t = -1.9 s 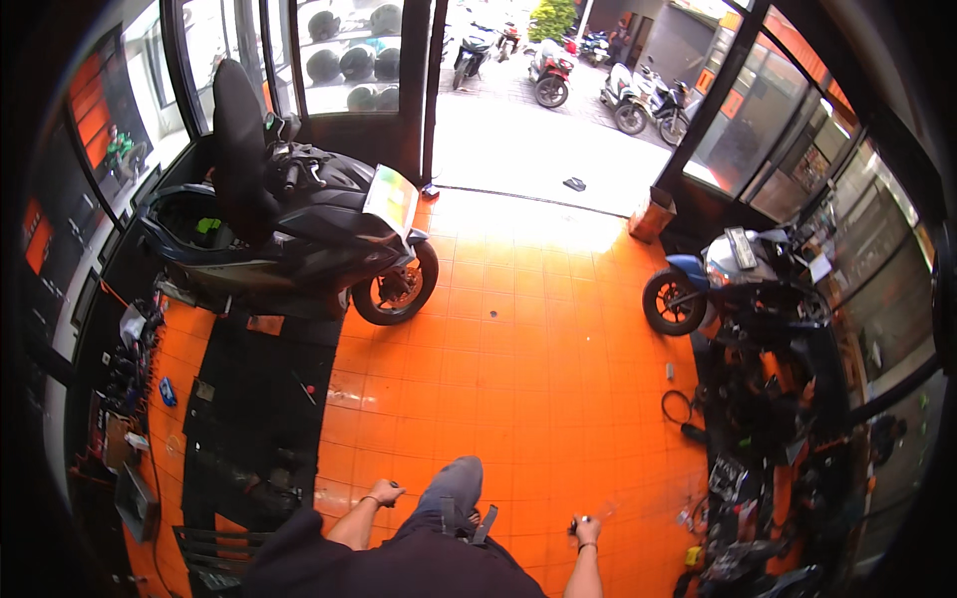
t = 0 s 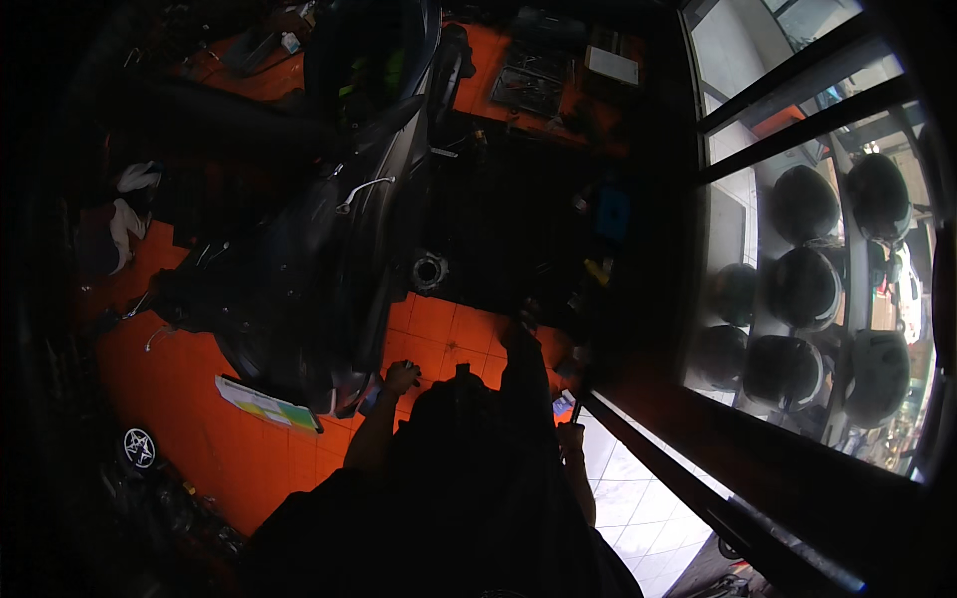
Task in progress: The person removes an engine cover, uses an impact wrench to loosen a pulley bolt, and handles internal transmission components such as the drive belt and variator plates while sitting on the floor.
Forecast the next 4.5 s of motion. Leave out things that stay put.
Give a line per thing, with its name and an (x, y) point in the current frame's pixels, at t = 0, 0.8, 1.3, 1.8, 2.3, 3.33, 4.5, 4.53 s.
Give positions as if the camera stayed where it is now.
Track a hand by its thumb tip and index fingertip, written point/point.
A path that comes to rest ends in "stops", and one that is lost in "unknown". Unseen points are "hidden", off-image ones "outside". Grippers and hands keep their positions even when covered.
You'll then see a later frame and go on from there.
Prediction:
yellow and black impact wrench: hidden (485, 157) (485, 157) (485, 157) (488, 158) (493, 172) (474, 131) (474, 130)
short wide chrome socket: hidden (602, 149) (480, 139) (476, 150) (490, 142) (475, 156) (444, 120) (444, 119)
long narrow steel socket: hidden (497, 162) (473, 148) (472, 151) (473, 147) (466, 190) (477, 192) (477, 192)
left hand: (418, 365)/(419, 371) (506, 164)/(500, 175) (471, 152)/(473, 161) (472, 154)/(473, 160) (473, 146)/(470, 154) (465, 196)/(459, 198) (440, 111)/(442, 111) (440, 112)/(442, 111)
right hand: (558, 415)/(562, 411) (597, 152)/(596, 147) (480, 142)/(474, 139) (477, 152)/(483, 148) (492, 147)/(488, 149) (489, 178)/(484, 170) (471, 136)/(463, 132) (470, 135)/(463, 131)

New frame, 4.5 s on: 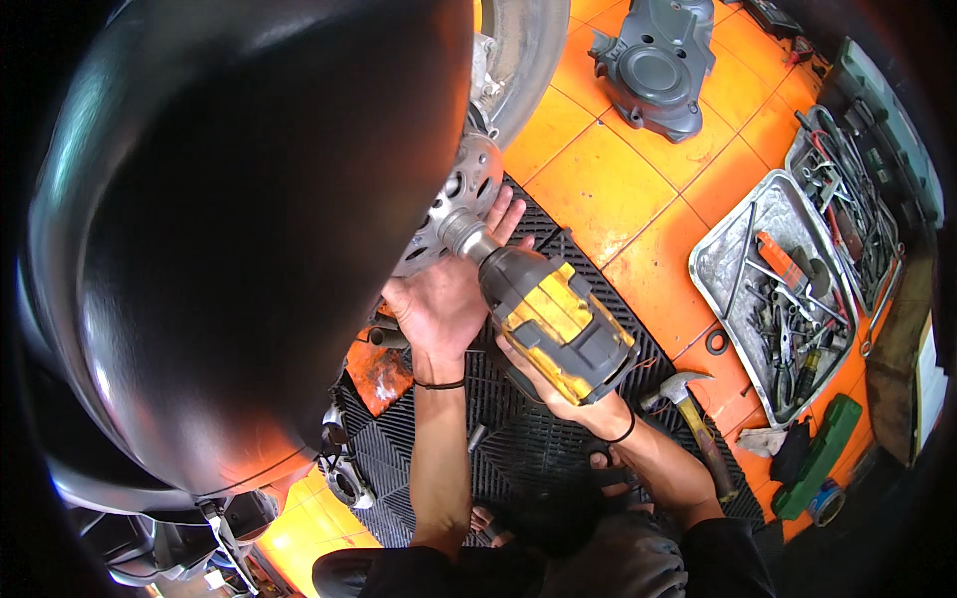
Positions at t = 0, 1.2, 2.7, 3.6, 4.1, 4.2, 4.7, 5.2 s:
yellow and black impact wrench: (553, 321) (566, 279) (599, 446) (652, 467) (698, 477) (694, 464) (605, 468) (585, 480)
short wide chrome socket: (461, 230) (473, 209) (544, 401) (581, 370) (599, 354) (519, 384) hidden hidden
long narrow steel socket: (476, 437) (476, 437) (476, 437) (476, 437) (476, 437) (476, 437) (452, 434) (461, 454)
left hand: (354, 265)/(473, 184) (366, 258)/(485, 198) (520, 359)/(545, 369) (566, 337)/(562, 347) (616, 356)/(609, 339) (533, 393)/(516, 377) (452, 419)/(466, 422) (428, 437)/(459, 465)
right hand: (507, 360)/(494, 326) (525, 316)/(529, 287) (576, 477)/(577, 455) (600, 482)/(600, 456) (603, 484)/(600, 461) (599, 485)/(594, 463) (586, 485)/(579, 468) (573, 486)/(562, 473)

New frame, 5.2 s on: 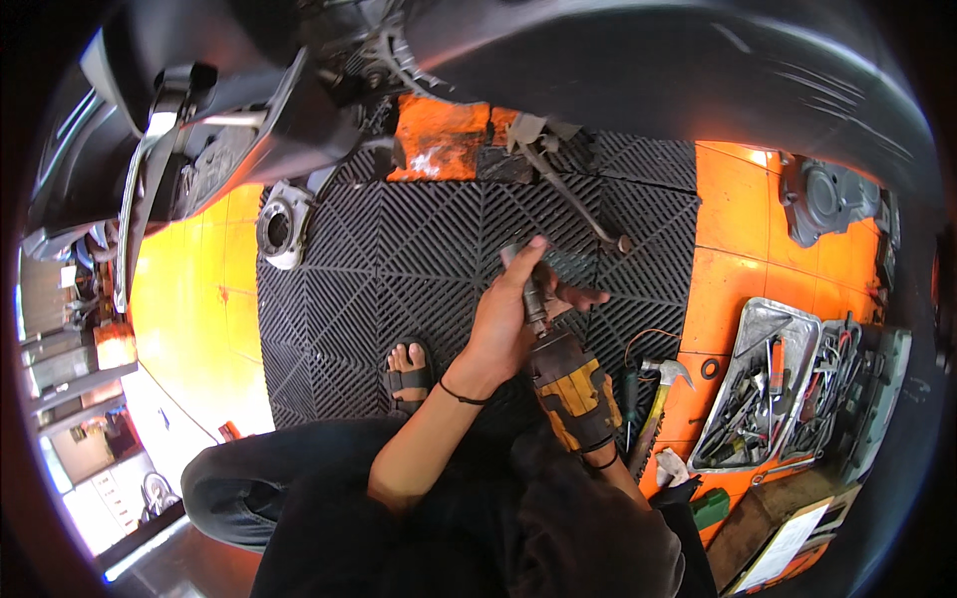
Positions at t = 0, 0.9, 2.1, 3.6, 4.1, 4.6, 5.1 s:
yellow and black impact wrench: (573, 392) (485, 211) (491, 209) (465, 222) (470, 225) (475, 222) (446, 237)
long narrow steel socket: (523, 281) (505, 65) (524, 64) (464, 72) (463, 75) (464, 76) (442, 82)
left hand: (536, 238)/(544, 290) (514, 90)/(564, 112) (480, 72)/(532, 80) (474, 66)/(524, 67) (477, 63)/(524, 64) (477, 57)/(527, 60) (477, 54)/(527, 63)
right hand: (558, 390)/(553, 370) (546, 241)/(551, 219) (543, 239)/(551, 214) (490, 203)/(511, 165) (492, 203)/(512, 166) (493, 200)/(515, 172) (494, 196)/(541, 145)

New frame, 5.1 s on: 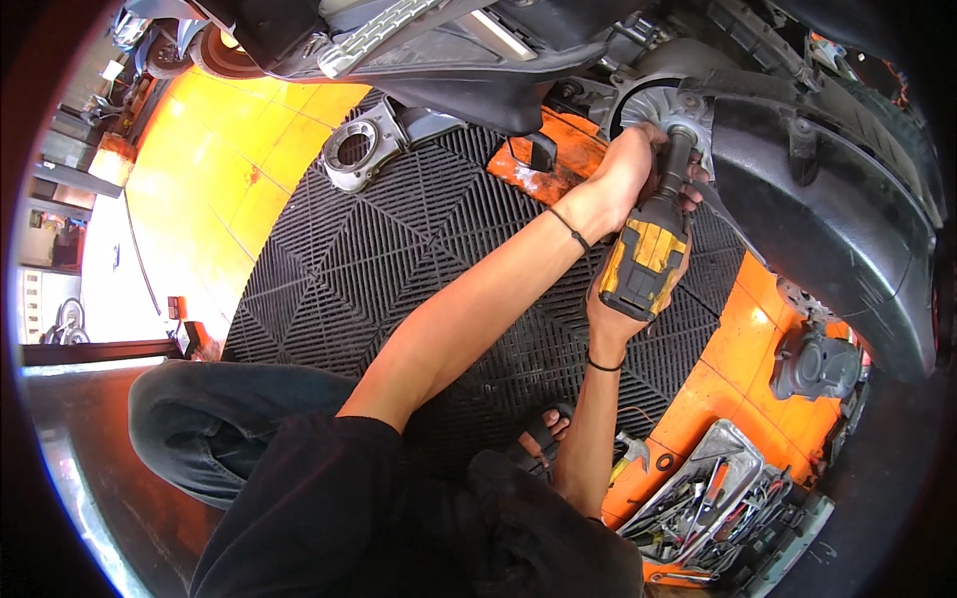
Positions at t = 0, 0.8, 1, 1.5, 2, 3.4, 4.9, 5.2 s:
yellow and black impact wrench: (646, 259) (590, 369) (569, 394) (704, 426) (762, 416) stops
long narrow steel socket: (679, 152) (583, 289) (564, 330) (734, 355) (806, 379) stops
perforated steel clutch bell: hidden (804, 299) (804, 299) (804, 299) (804, 299) (804, 299) (617, 384) (629, 374)
left hand: (664, 132)/(690, 163) (585, 246)/(588, 261) (557, 290)/(549, 303) (622, 200)/(642, 219) (661, 124)/(676, 142) (689, 417)/(709, 394) (607, 303)/(584, 322) (621, 325)/(600, 348)
right hand: (614, 242)/(672, 227) (555, 384)/(613, 335) (544, 419)/(586, 366) (681, 415)/(699, 410) (754, 394)/(771, 398) (676, 489)/(677, 482) (649, 400)/(628, 371) (650, 394)/(626, 370)

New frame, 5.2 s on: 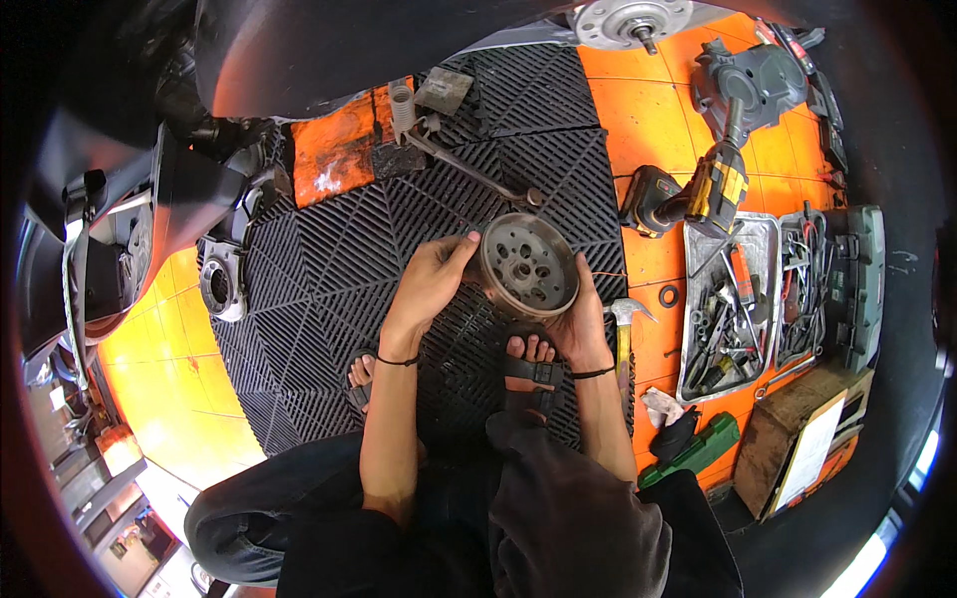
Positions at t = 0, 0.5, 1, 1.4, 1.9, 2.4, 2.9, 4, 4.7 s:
perforated steel clutch bell: (528, 266) (542, 259) (581, 238) stops
finned silver variator plate: (274, 87) (274, 87) (274, 87) (292, 78) (314, 116) (406, 257) (437, 272) (345, 296) (345, 296)
left hand: (476, 232)/(488, 263) (496, 249)/(486, 243) (324, 124)/(326, 107) (287, 116)/(316, 89) (293, 132)/(307, 102) (343, 252)/(359, 183) (394, 237)/(409, 220) (298, 284)/(298, 282) (344, 169)/(290, 45)
right hand: (584, 257)/(543, 254) (574, 278)/(567, 271) (586, 237)/(605, 211) (387, 50)/(393, 39) (346, 104)/(352, 77) (481, 252)/(491, 192) (498, 288)/(504, 235) (517, 197)/(559, 168) outside

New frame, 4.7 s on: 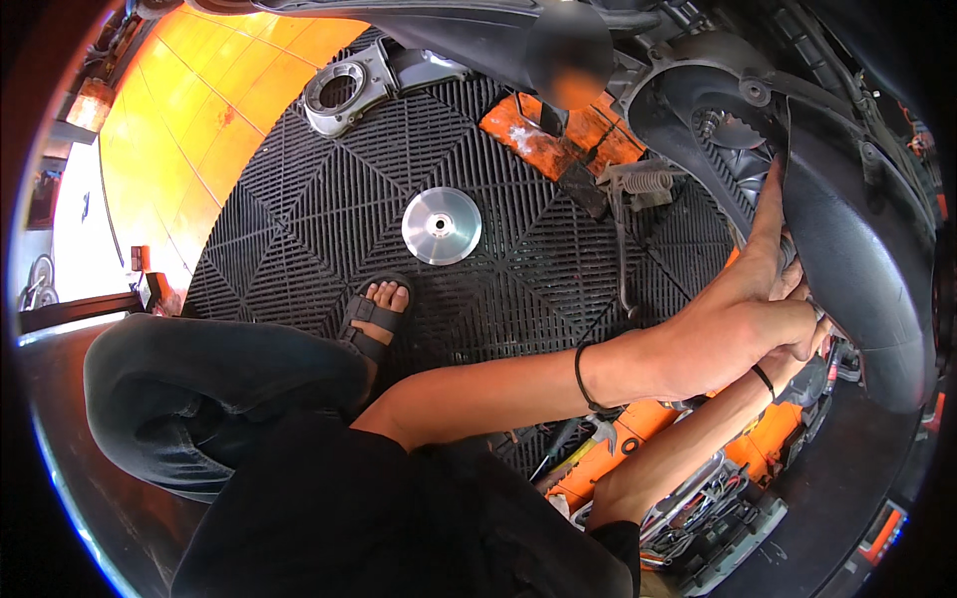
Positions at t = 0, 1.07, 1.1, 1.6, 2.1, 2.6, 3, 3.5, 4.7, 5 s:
black toothed drive belt: (715, 172) (729, 223) (729, 233) (721, 296) (683, 317) (533, 215) (571, 268) (674, 382) (666, 371) (680, 349)
round clutch pulley assembly: hidden (792, 335) (791, 339) (785, 357) (610, 363) (546, 317) (558, 323) stops
left hand: (810, 339)/(780, 166) (715, 145)/(713, 129) (713, 155)/(710, 139) (670, 281)/(684, 258) (675, 322)/(675, 290) (508, 210)/(493, 143) (510, 126)/(489, 158) (646, 326)/(604, 366) (602, 281)/(587, 259) (619, 317)/(614, 305)
right hand: (839, 314)/(818, 290) (824, 334)/(808, 326) (823, 339)/(807, 331) (797, 373)/(790, 366) (588, 372)/(629, 362) (509, 342)/(575, 297) (644, 370)/(624, 334) (758, 381)/(756, 369) (736, 471)/(729, 436) (705, 454)/(699, 420)

